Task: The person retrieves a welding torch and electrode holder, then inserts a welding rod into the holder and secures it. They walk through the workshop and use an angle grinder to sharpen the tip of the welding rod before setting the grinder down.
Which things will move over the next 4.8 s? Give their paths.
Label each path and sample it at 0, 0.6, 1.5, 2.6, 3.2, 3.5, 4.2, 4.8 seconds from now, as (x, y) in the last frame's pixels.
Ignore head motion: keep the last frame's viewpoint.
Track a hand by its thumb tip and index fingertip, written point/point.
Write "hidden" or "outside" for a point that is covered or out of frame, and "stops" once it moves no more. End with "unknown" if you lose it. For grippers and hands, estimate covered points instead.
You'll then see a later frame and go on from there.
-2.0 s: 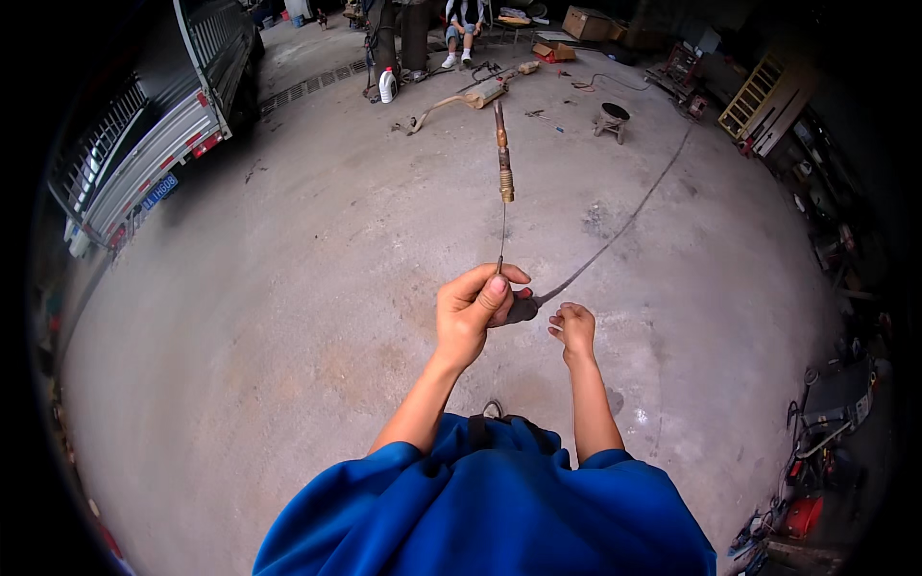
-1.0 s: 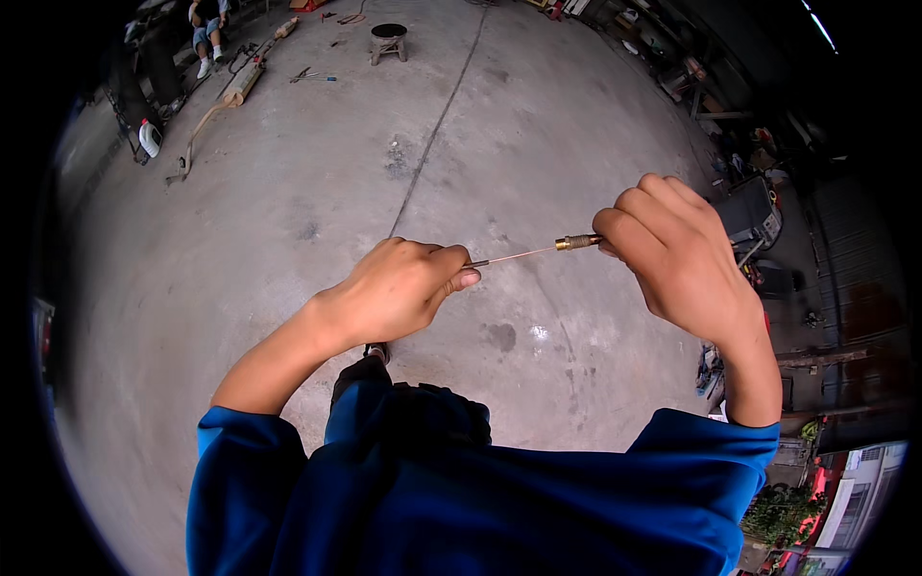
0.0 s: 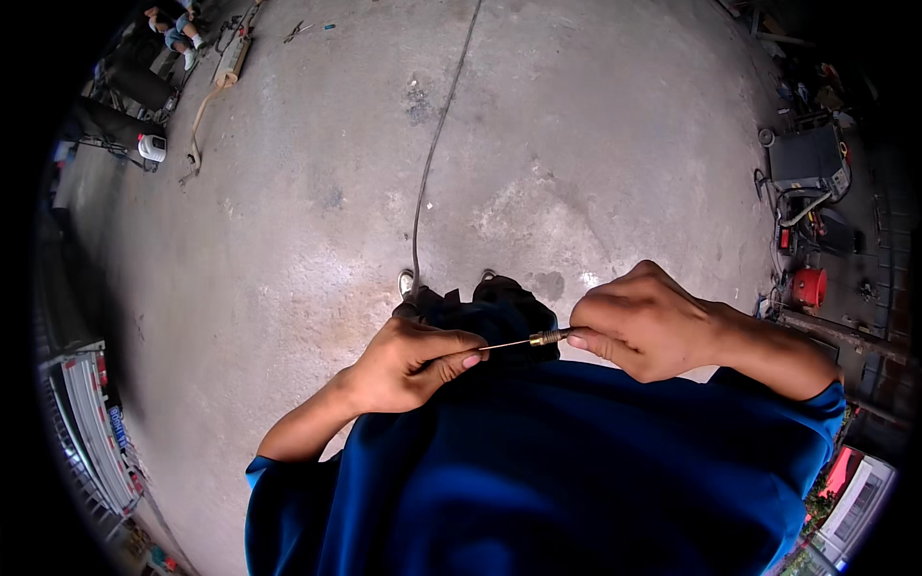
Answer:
black welding torch with cable: (409, 311) (399, 309) (388, 312) (407, 300) (365, 243) (367, 217) (373, 208) (374, 202)
brass and copper torch tip holder: (555, 336) (533, 328) (528, 311) (482, 307) (229, 138) (202, 128) stops
left hand: (477, 359)/(485, 348) (471, 362)/(480, 349) (467, 358)/(473, 347) (477, 340)/(475, 316) (222, 154)/(276, 135) (174, 143)/(227, 112) (194, 121)/(243, 90) (201, 124)/(251, 89)
right hand: (580, 337)/(603, 336) (560, 327)/(550, 306) (538, 325)/(551, 312) (538, 294)/(536, 293) (352, 268)/(365, 196) (345, 240)/(362, 186) (345, 234)/(361, 185) (348, 232)/(358, 192)

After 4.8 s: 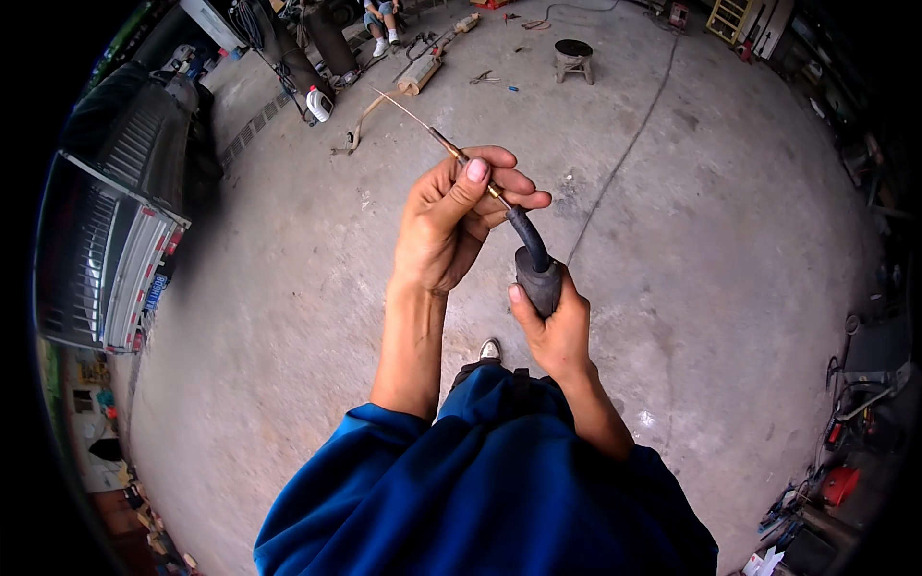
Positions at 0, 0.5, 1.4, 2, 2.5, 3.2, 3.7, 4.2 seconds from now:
black welding torch with cable: (537, 278) (539, 277) (463, 314) (431, 288) (431, 289) (444, 285) (448, 275) (451, 265)
brass and copper torch tip holder: (464, 160) (467, 200) (399, 311) (381, 290) (384, 285) (391, 279) hidden hidden
left hand: (470, 160)/(508, 157) (478, 203)/(510, 197) (398, 327)/(398, 308) (372, 300)/(379, 288) (380, 293)/(382, 284) (386, 287)/(387, 277) (382, 279)/(384, 266) (387, 266)/(374, 263)
right hand: (511, 290)/(528, 265) (514, 284)/(539, 257) (461, 322)/(461, 303) (427, 297)/(433, 285) (426, 295)/(434, 285) (440, 291)/(444, 281) (437, 284)/(445, 274) (437, 266)/(444, 260)

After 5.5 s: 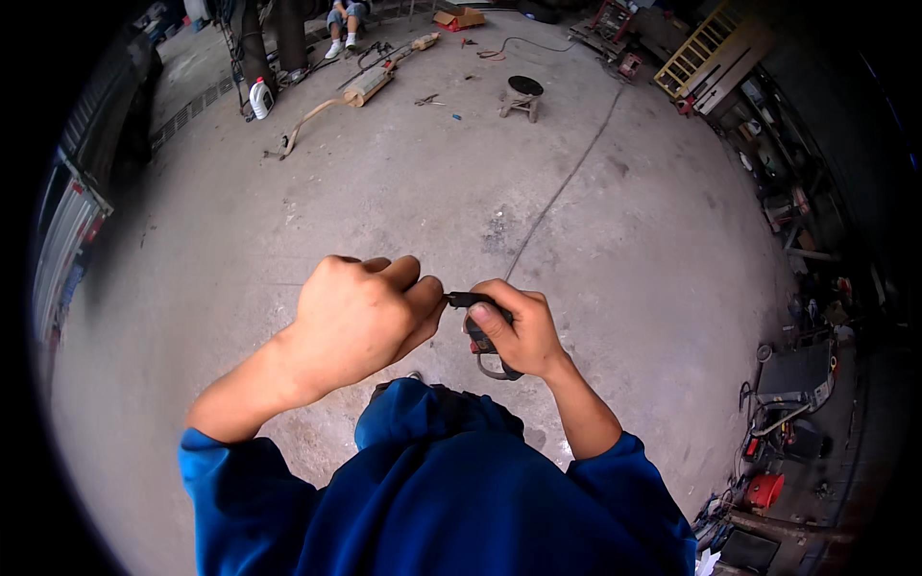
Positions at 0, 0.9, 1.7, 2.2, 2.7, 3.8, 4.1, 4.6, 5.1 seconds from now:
black welding torch with cable: (481, 312) (467, 338) (539, 319) (669, 382) (684, 300) (711, 120) (704, 97) (704, 83) (708, 73)
brass and copper torch tip holder: hidden hidden (492, 243) (735, 369) (712, 283) (724, 107) (717, 88) (713, 73) (715, 62)
left hand: (432, 307)/(415, 301) (401, 339)/(421, 333) (491, 347)/(509, 323) (576, 366)/(567, 355) (622, 300)/(610, 297) (689, 122)/(683, 123) (683, 96)/(676, 97) (692, 85)/(686, 88) (700, 78)/(696, 81)
right hand: (469, 307)/(470, 309) (459, 344)/(466, 332) (534, 307)/(536, 309) (712, 388)/(697, 377) (702, 300)/(691, 294) (725, 116)/(718, 115) (717, 94)/(710, 92) (715, 78)/(710, 78) (717, 68)/(713, 68)

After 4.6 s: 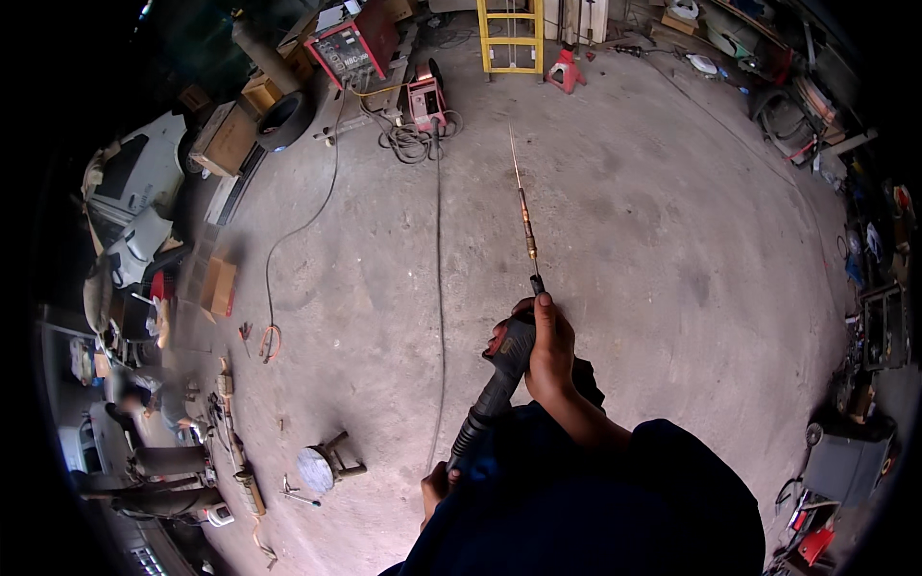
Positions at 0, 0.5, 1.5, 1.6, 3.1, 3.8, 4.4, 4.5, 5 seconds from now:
black welding torch with cable: (511, 353) (530, 132) (505, 7) (507, 3) stops
brass and copper torch tip holder: (527, 225) (522, 38) outside outside outside outside stops
left hand: (457, 466)/(452, 476) (501, 250)/(495, 284) (529, 52)/(517, 57) (530, 42)/(516, 48) outside/(502, 3) outside/(508, 7) stops
right hand: (544, 294)/(518, 310) (547, 70)/(531, 90) outside outside outside outside outside stops

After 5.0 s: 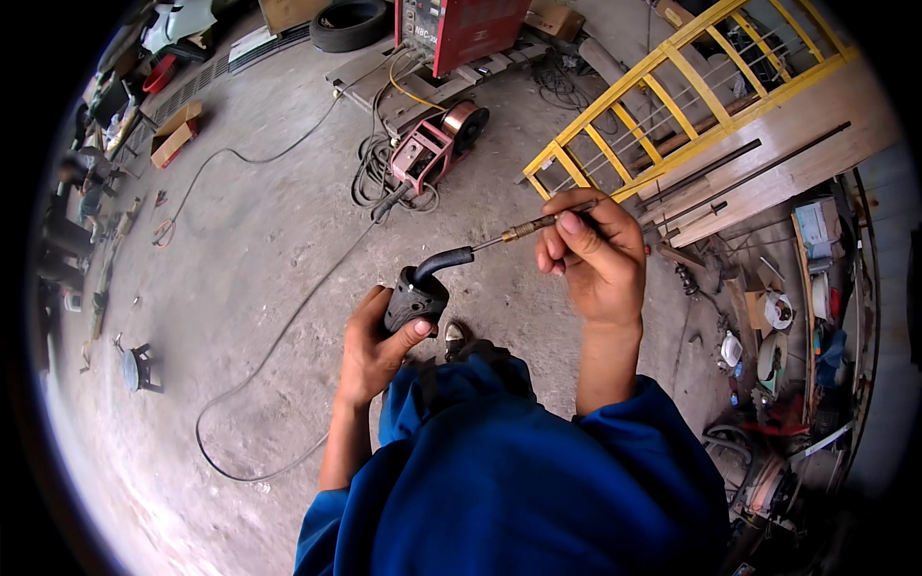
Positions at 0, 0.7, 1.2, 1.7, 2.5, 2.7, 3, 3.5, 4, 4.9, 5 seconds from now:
black welding torch with cable: (416, 301) (402, 308) (390, 321) (381, 328) (335, 348) (318, 354) (319, 362) (353, 373) (382, 354) (375, 420) (377, 420)
brass and copper torch tip holder: (546, 220) (621, 197) (589, 212) (479, 237) (396, 240) (451, 178) (443, 186) (393, 300) (416, 302) hidden hidden
left hand: (429, 324)/(418, 317) (418, 330)/(406, 320) (408, 341)/(399, 324) (395, 345)/(382, 330) (349, 367)/(335, 352) (329, 372)/(318, 359) (333, 379)/(322, 363) (372, 378)/(366, 347) (388, 352)/(405, 343) (399, 414)/(402, 396) (400, 417)/(403, 398)
right hand: (572, 212)/(549, 207) (658, 188)/(637, 183) (626, 187)/(608, 192) (516, 206)/(512, 211) (416, 204)/(410, 216) (490, 139)/(472, 149) (472, 152)/(454, 160) (392, 278)/(399, 279) (417, 283)/(421, 280) (444, 382)/(434, 373) (447, 384)/(436, 375)

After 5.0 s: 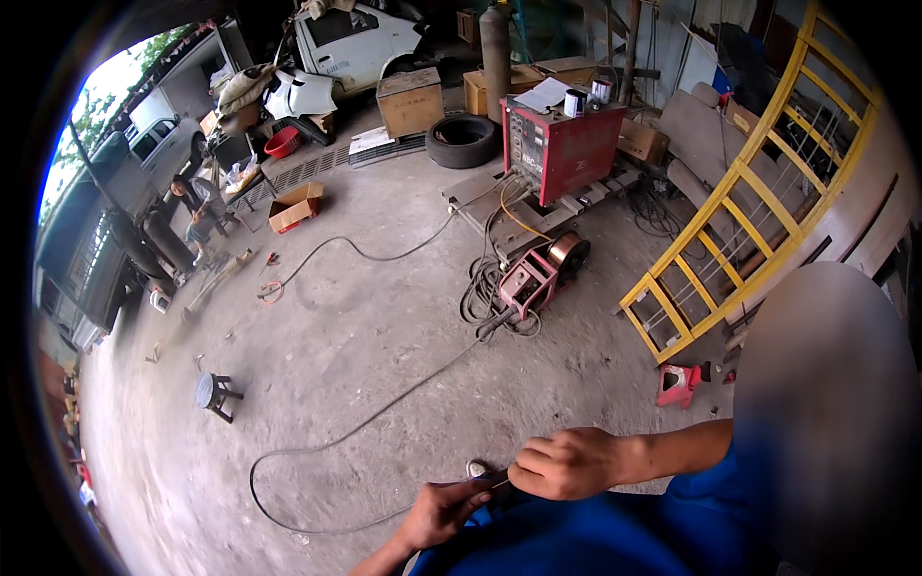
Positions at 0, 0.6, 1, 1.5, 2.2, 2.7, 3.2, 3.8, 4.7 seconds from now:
black welding torch with cable: (468, 498) (463, 509) (477, 519) (459, 526) (379, 505) (309, 399) (275, 310) (213, 272) (180, 266)
brass and copper torch tip holder: hidden hidden hidden hidden (419, 440) (329, 309) (300, 241) (235, 226) (189, 235)
left hand: (488, 499)/(494, 486) (485, 504)/(488, 514) (492, 515)/(493, 514) (469, 526)/(479, 517) (387, 499)/(394, 498) (317, 382)/(324, 390) (284, 299)/(286, 303) (217, 263)/(222, 267) (183, 259)/(186, 264)
right hand: (535, 478)/(528, 469) (545, 470)/(539, 464) (545, 485)/(549, 483) (528, 491)/(520, 484) (422, 442)/(421, 436) (336, 298)/(334, 298) (302, 226)/(311, 231) (235, 214)/(243, 216) (188, 229)/(194, 231)

